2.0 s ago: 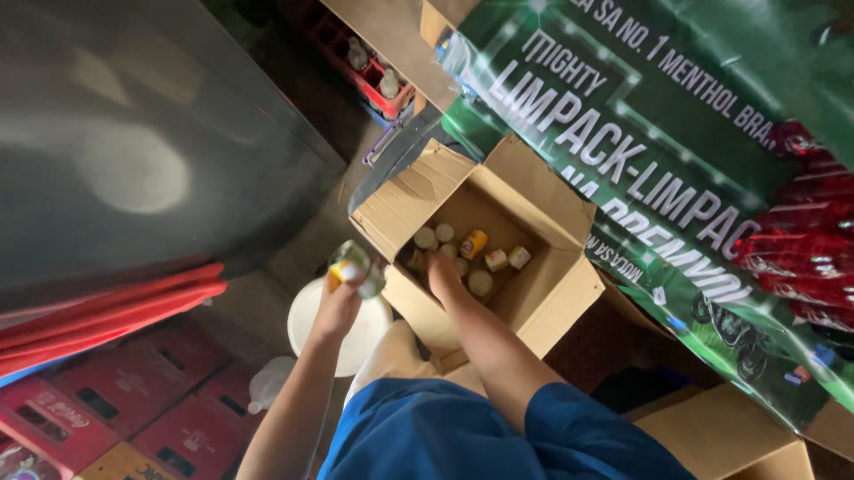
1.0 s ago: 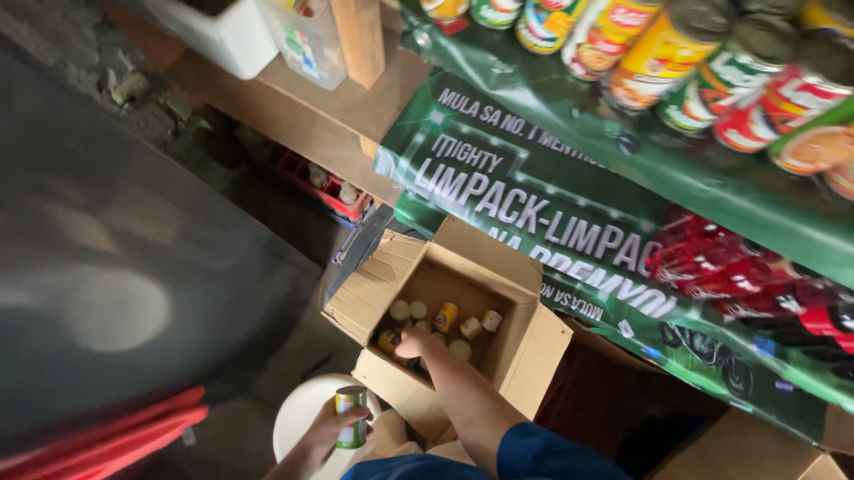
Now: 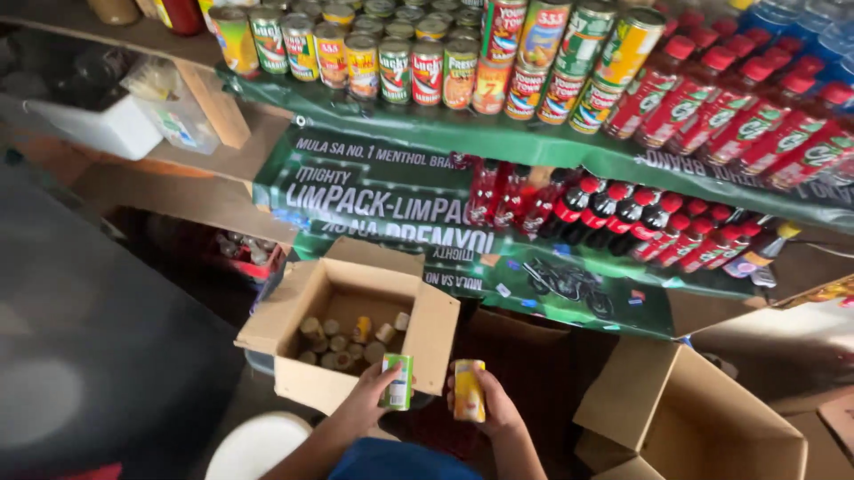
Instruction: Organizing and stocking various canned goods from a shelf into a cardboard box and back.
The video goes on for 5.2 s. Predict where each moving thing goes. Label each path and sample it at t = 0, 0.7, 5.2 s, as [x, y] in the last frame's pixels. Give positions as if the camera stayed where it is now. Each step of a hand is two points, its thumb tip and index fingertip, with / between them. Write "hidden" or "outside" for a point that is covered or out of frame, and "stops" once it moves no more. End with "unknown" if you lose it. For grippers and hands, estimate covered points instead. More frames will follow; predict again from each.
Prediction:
green and yellow labeled can: [396, 381] [418, 286] hidden
yellow labeled meat can: [468, 391] [498, 384] [446, 370]
left hand: [396, 373]/[406, 366] [393, 262]/[429, 262] unknown
right hand: [480, 364]/[452, 367] [511, 357]/[483, 355] [462, 347]/[442, 349]

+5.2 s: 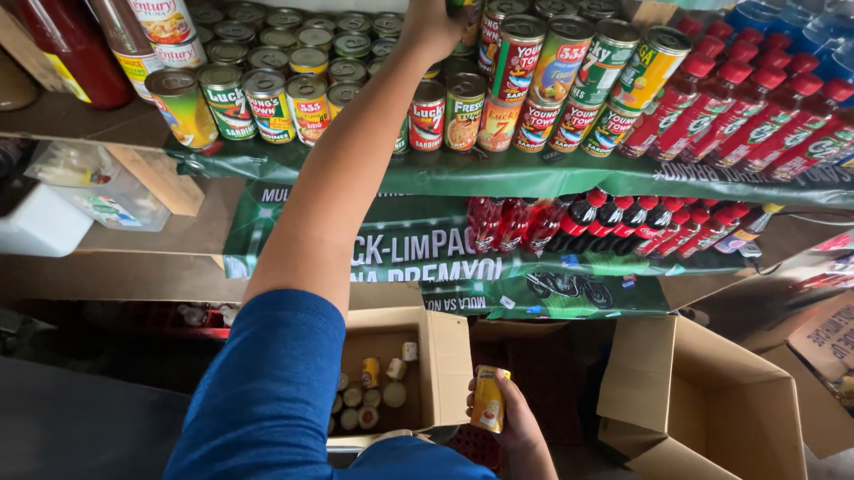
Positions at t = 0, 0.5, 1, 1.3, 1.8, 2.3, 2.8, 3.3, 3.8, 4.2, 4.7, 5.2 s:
green and yellow labeled can: hidden [459, 8] [463, 7] [465, 7] [458, 6] outside outside outside [426, 8] [430, 7] [425, 8] [419, 9]
yellow labeled meat can: [490, 399] [488, 397] [482, 392] [484, 393] [488, 393] [490, 394] [484, 393] [484, 390] [485, 392] [483, 393] [486, 392] [501, 357]
right hand: [500, 372]/[478, 375] [497, 369]/[475, 376] [492, 365]/[472, 368] [493, 365]/[472, 373] [496, 365]/[475, 375] [498, 367]/[477, 373] [495, 366]/[475, 369] [494, 364]/[475, 365] [495, 367]/[474, 372] [493, 367]/[473, 370] [496, 365]/[475, 368] [512, 341]/[498, 332]

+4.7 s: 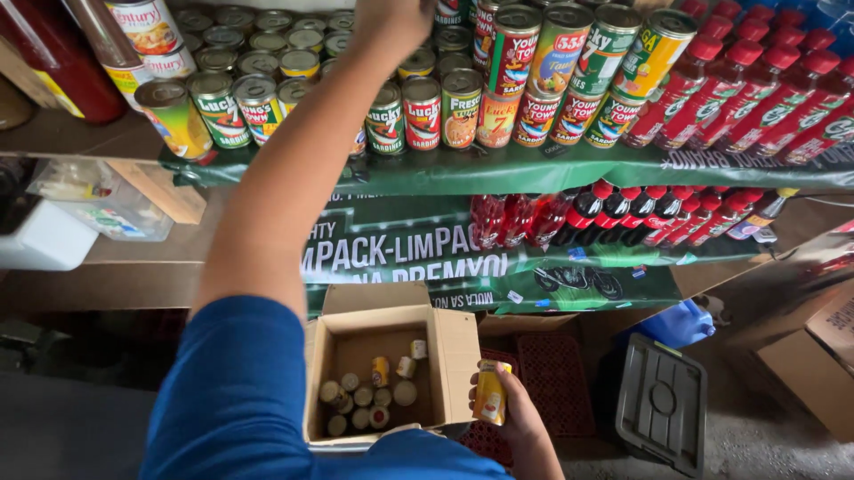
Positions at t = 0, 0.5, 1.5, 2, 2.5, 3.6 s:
yellow labeled meat can: [492, 392] [506, 356] [480, 348] [470, 364] [449, 308] outside
left hand: [438, 8]/[429, 0] [498, 365]/[494, 323] [469, 338]/[481, 322] [476, 362]/[465, 341] [454, 326]/[437, 291] [332, 362]/[331, 350]
right hand: [502, 365]/[481, 368] [517, 340]/[502, 331] [512, 356]/[512, 323] [484, 362]/[488, 343] [461, 320]/[463, 286] outside

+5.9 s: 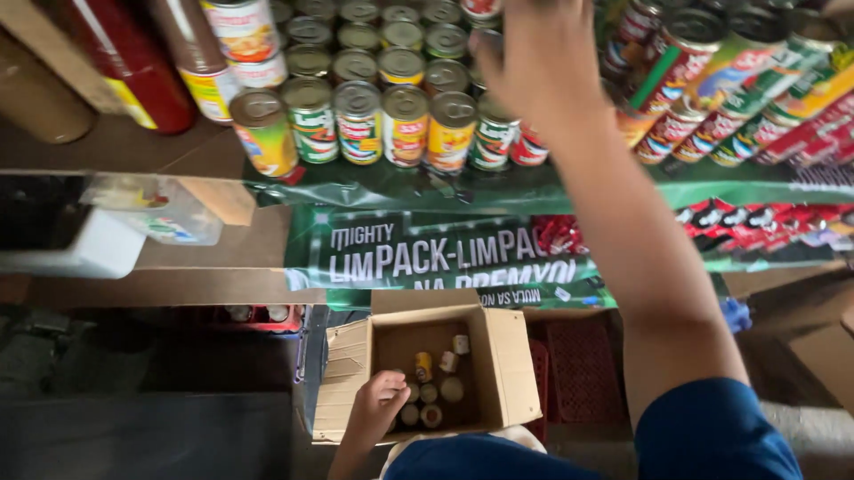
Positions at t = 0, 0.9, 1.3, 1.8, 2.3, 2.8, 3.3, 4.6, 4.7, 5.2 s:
gold ribbed can: [431, 416] [431, 416] [439, 390] [420, 399] [370, 437] [380, 478] outside outside outside [533, 444]
green Lucky 7 sardine can: [428, 393] [428, 393] [428, 393] [428, 393] [428, 393] [416, 399] [422, 382] outside outside [699, 470]
left hand: [407, 391]/[402, 380] [436, 388]/[422, 370] [449, 407]/[448, 386] [421, 400]/[417, 381] [356, 414]/[371, 399] [360, 439]/[380, 440] [407, 447]/[410, 450] outside outside [553, 438]/[558, 427]

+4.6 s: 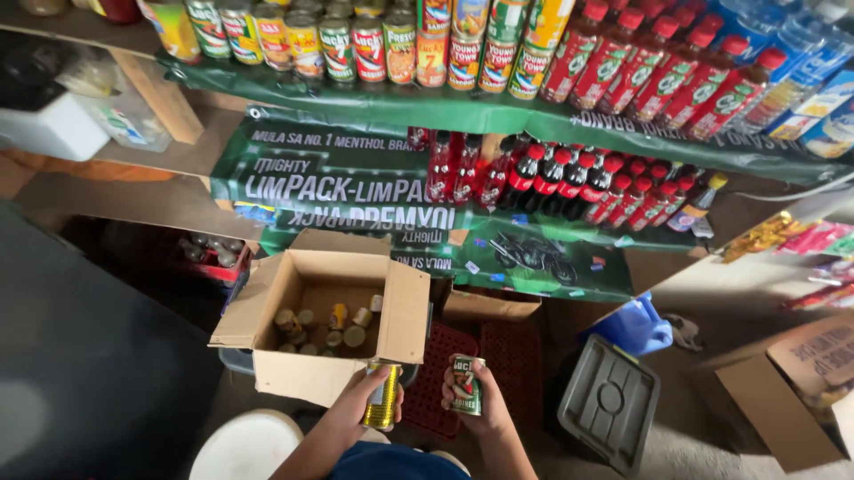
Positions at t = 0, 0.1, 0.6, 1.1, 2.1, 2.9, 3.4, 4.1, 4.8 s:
gold ribbed can: [380, 395] [375, 388] [350, 342] [327, 311] [314, 299] [374, 323] [371, 316] [369, 297] [416, 301]
green Lucky 7 sardine can: [466, 384] [460, 373] [404, 308] [372, 239] [403, 215] [399, 281] [381, 281] [353, 252] [343, 128]
left hand: [384, 364]/[399, 372] [379, 361]/[394, 368] [349, 319]/[364, 321] [312, 294]/[345, 301] [304, 285]/[329, 286] [380, 316]/[383, 305] [374, 309]/[388, 293] [375, 302]/[376, 266] [361, 157]/[342, 106]
right hand: [477, 360]/[452, 358] [472, 353]/[447, 349] [431, 306]/[407, 298] [421, 263]/[418, 242] [418, 252]/[458, 232] [395, 306]/[404, 282] [394, 313]/[404, 281] [367, 325]/[380, 288] [420, 303]/[417, 285]

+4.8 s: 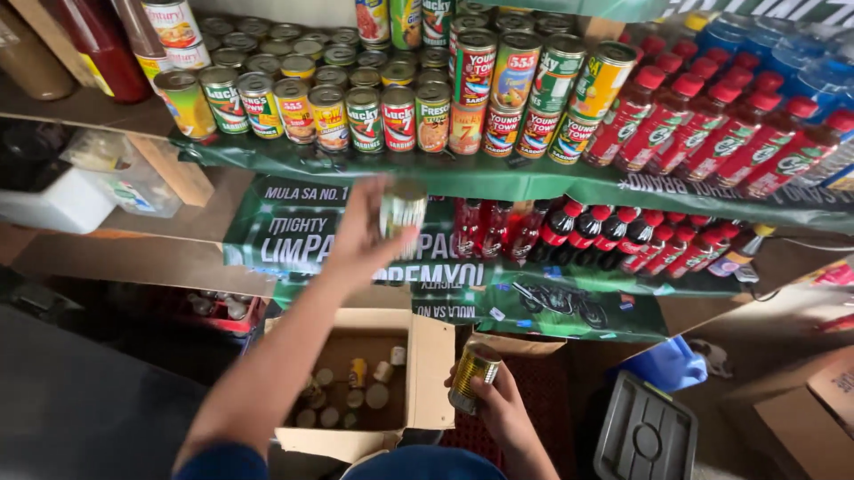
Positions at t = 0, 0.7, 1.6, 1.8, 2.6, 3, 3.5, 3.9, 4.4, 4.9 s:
gold ribbed can: [472, 377] [499, 398] [495, 406] [495, 405] [492, 404] [477, 386] [441, 345] [425, 347] [385, 200] [404, 33]
green Lucky 7 sardine can: [402, 216] [418, 11] [434, 20] [434, 22] [435, 20] [440, 33] stops
left hand: [414, 235]/[392, 183] [428, 14]/outside [444, 26]/[433, 3] [441, 27]/[423, 0] [442, 27]/outside [429, 172]/[424, 142] [453, 359]/[443, 320] [431, 358]/[420, 331] [394, 221]/[374, 176] [415, 27]/[401, 2]
right hand: [476, 379]/[469, 353] [495, 405]/[503, 374] [489, 410]/[495, 380] [488, 410]/[493, 380] [485, 409]/[490, 378] [468, 393]/[483, 360] [432, 372]/[452, 333] [426, 372]/[436, 336] [438, 365]/[447, 332] [468, 376]/[479, 348]

